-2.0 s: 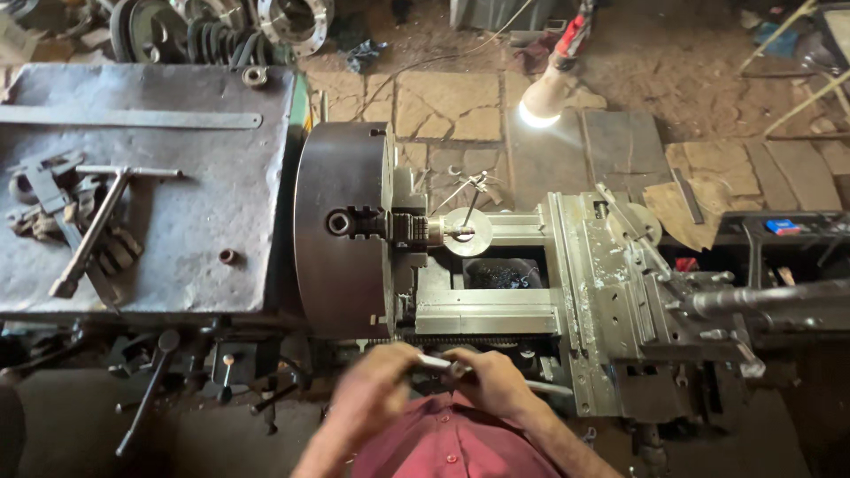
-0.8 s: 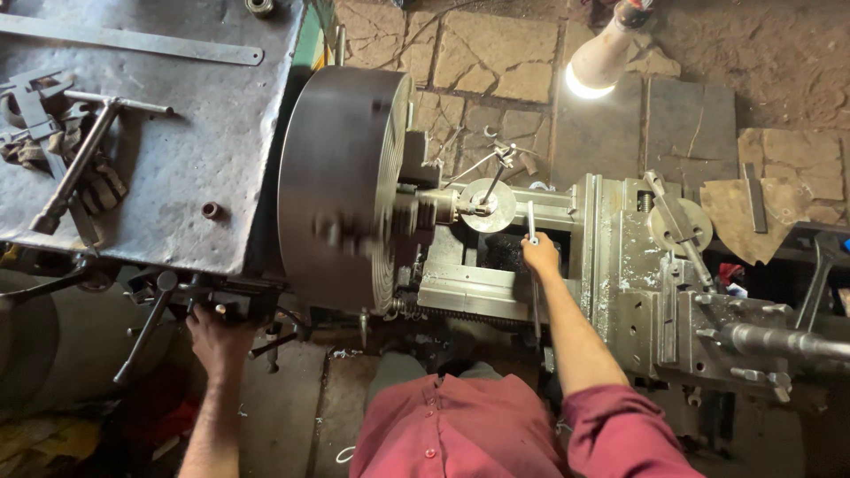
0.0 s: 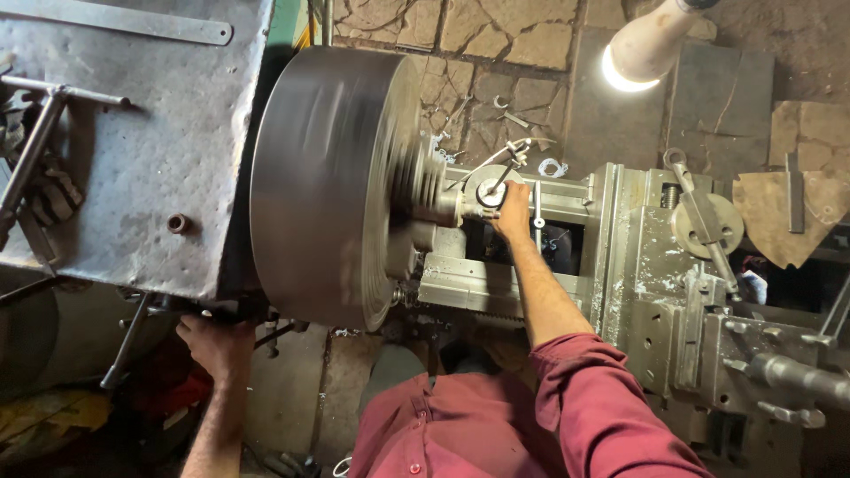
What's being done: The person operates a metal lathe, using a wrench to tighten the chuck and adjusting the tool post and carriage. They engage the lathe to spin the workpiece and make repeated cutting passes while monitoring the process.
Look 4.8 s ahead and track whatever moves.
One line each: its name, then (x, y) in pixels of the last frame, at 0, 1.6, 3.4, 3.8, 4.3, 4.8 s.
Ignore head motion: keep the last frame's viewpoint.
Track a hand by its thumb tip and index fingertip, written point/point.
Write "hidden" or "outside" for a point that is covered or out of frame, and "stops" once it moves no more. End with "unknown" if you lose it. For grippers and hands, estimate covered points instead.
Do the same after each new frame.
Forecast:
long T-handle chuck key: (538, 223) (538, 223) (544, 337) (557, 297) (468, 214) (282, 316)
large round lathe chuck: (335, 189) (335, 189) hidden (340, 183) (399, 203) (399, 203)
right hand: (482, 207)/(507, 175) (478, 206)/(503, 175) (527, 334)/(528, 322) (530, 292)/(531, 273) (428, 210)/(436, 175) (289, 317)/(252, 258)

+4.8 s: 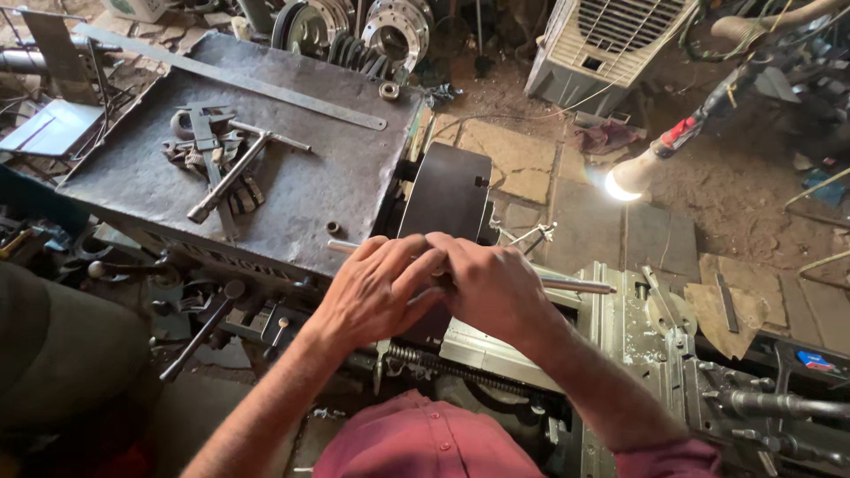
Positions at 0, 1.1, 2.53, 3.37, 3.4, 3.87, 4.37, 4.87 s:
long T-handle chuck key: (458, 268) (424, 311) (465, 224) (469, 310) (467, 314) (447, 292) (473, 375) (499, 435)
left hand: (440, 297)/(439, 253) (458, 314)/(424, 307) (480, 178)/(453, 180) (452, 236)/(446, 214) (452, 238)/(445, 216) (451, 257)/(438, 228) (473, 371)/(483, 352) (311, 344)/(268, 301)
right hand: (440, 283)/(435, 237) (463, 316)/(478, 330) (494, 286)/(487, 306) (485, 360)/(481, 373) (481, 362)/(476, 375) (428, 366)/(425, 391) (458, 364)/(466, 373) (478, 426)/(482, 421)

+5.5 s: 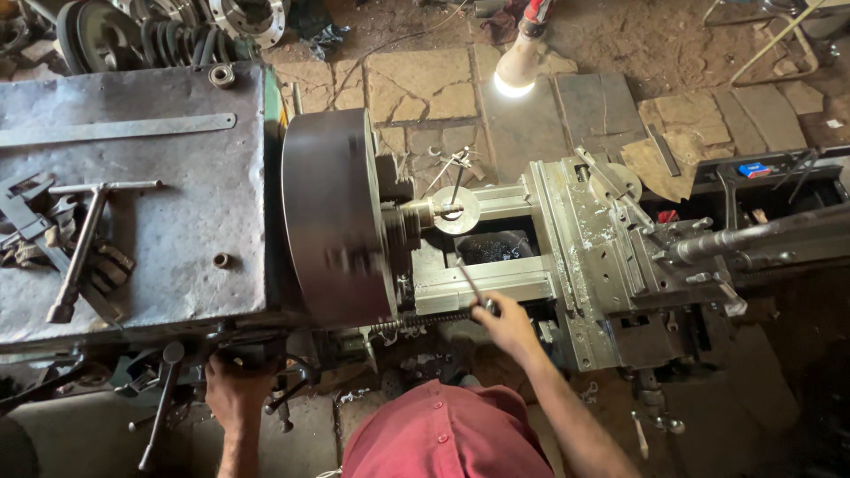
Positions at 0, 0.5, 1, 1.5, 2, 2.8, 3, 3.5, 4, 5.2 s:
long T-handle chuck key: (489, 307) (498, 239) (500, 230) (500, 230) (500, 230) (500, 230) (501, 227) (509, 242) (570, 332) (592, 334)
left hand: (278, 357)/(223, 350) (271, 360)/(226, 355) (267, 365)/(222, 367) (266, 369)/(215, 378) (265, 366)/(218, 374) (277, 361)/(221, 359) (275, 366)/(222, 366) (274, 365)/(214, 364) (297, 176)/(284, 155) (333, 92)/(305, 110)
right hand: (476, 310)/(476, 303) (487, 233)/(495, 229) (446, 226)/(459, 195) (442, 224)/(458, 199) (443, 226)/(459, 202) (443, 222)/(462, 198) (475, 227)/(489, 207) (494, 236)/(498, 232) (555, 326)/(564, 320) (579, 334)/(586, 326)

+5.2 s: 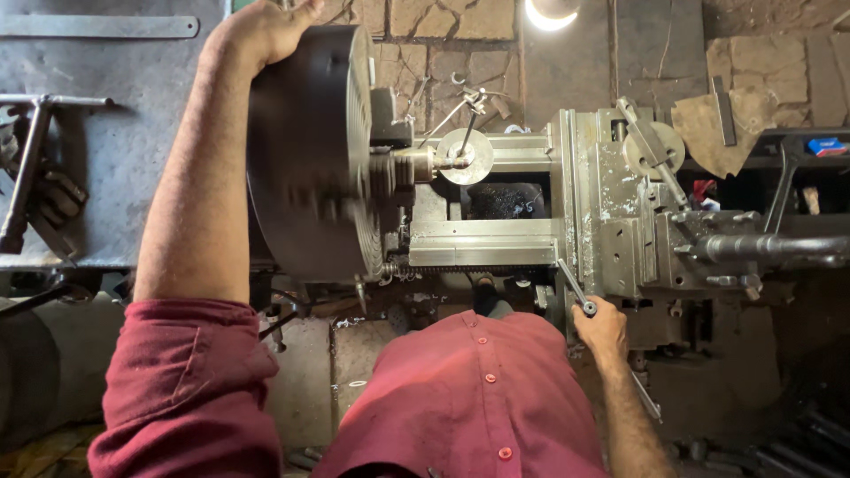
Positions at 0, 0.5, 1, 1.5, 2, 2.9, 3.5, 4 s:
long T-handle chuck key: (588, 308) (588, 313) (596, 314) (574, 306) (474, 144) (305, 80) (308, 74) (352, 302)
large round lathe chuck: (313, 157) (314, 157) (310, 145) (311, 160) (310, 189) stops
left hand: outside/(293, 17) outside (282, 15)/(274, 15) (280, 230)/(279, 232) (322, 284)/(299, 275) (296, 48)/(271, 88) (292, 64)/(273, 91) (336, 298)/(303, 266)
right hand: (576, 306)/(584, 299) (575, 308)/(583, 302) (582, 311)/(588, 306) (561, 307)/(567, 296) (433, 146)/(451, 125) (585, 163)/(563, 163) (358, 29)/(412, 45) (408, 308)/(445, 296)

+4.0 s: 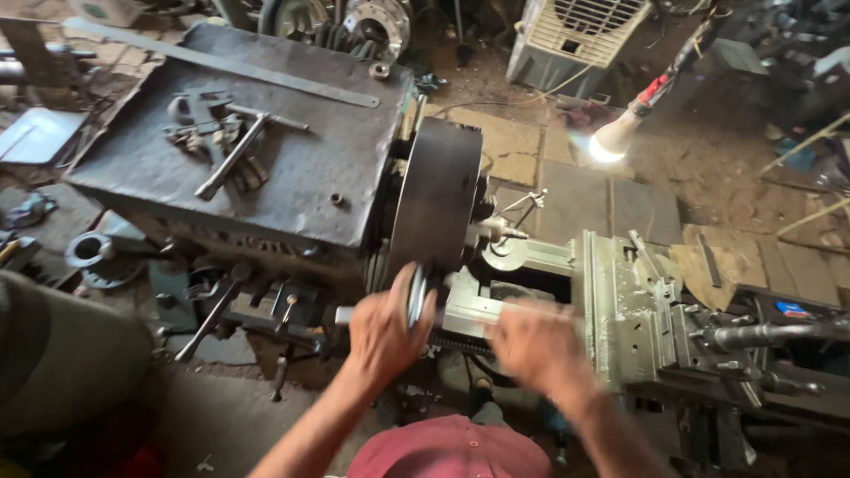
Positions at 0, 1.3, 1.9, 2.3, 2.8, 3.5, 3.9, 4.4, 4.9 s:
long T-handle chuck key: (432, 316) (475, 104) (472, 178) (457, 202) (455, 176) (555, 387) (606, 415) stops
left hand: (427, 305)/(408, 272) (456, 102)/(449, 103) (459, 174)/(432, 150) (457, 186)/(444, 140) (443, 184)/(430, 141) (334, 307)/(313, 287) (307, 315)/(266, 299) (316, 315)/(264, 292) (315, 317)/(264, 295)
right hand: (486, 325)/(511, 326) (528, 136)/(569, 160) (549, 254)/(553, 261) (507, 252)/(513, 264) (472, 253)/(491, 296) (538, 386)/(543, 379) (591, 407)/(599, 408) stops

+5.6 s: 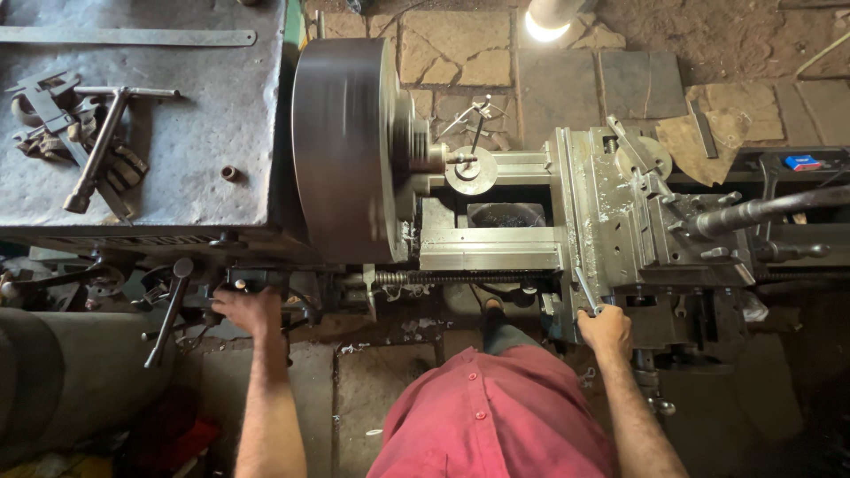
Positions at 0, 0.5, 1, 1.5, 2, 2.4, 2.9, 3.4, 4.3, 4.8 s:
long T-handle chuck key: (596, 311) (577, 311) (532, 209) (522, 196) (523, 193) (523, 193) (523, 193) (523, 193) (536, 207) (612, 308)
small lathe switch lever: (240, 285) (242, 282) (239, 286) (235, 294) (232, 300) (233, 300) (234, 299) (232, 300) hidden hidden
left hand: (268, 284)/(209, 286) (271, 282)/(216, 282) (268, 284)/(213, 283) (269, 292)/(213, 288) (265, 298)/(209, 295) (266, 298)/(215, 295) (272, 299)/(213, 292) (270, 299)/(215, 296) (334, 82)/(308, 48) (353, 24)/(339, 31)
right hand: (580, 312)/(591, 310) (561, 310)/(571, 306) (516, 199)/(525, 199) (514, 197)/(523, 188) (466, 182)/(485, 153) (467, 184)/(475, 157) (471, 186)/(475, 160) (465, 187)/(475, 158) (516, 200)/(525, 201) (594, 300)/(607, 297)

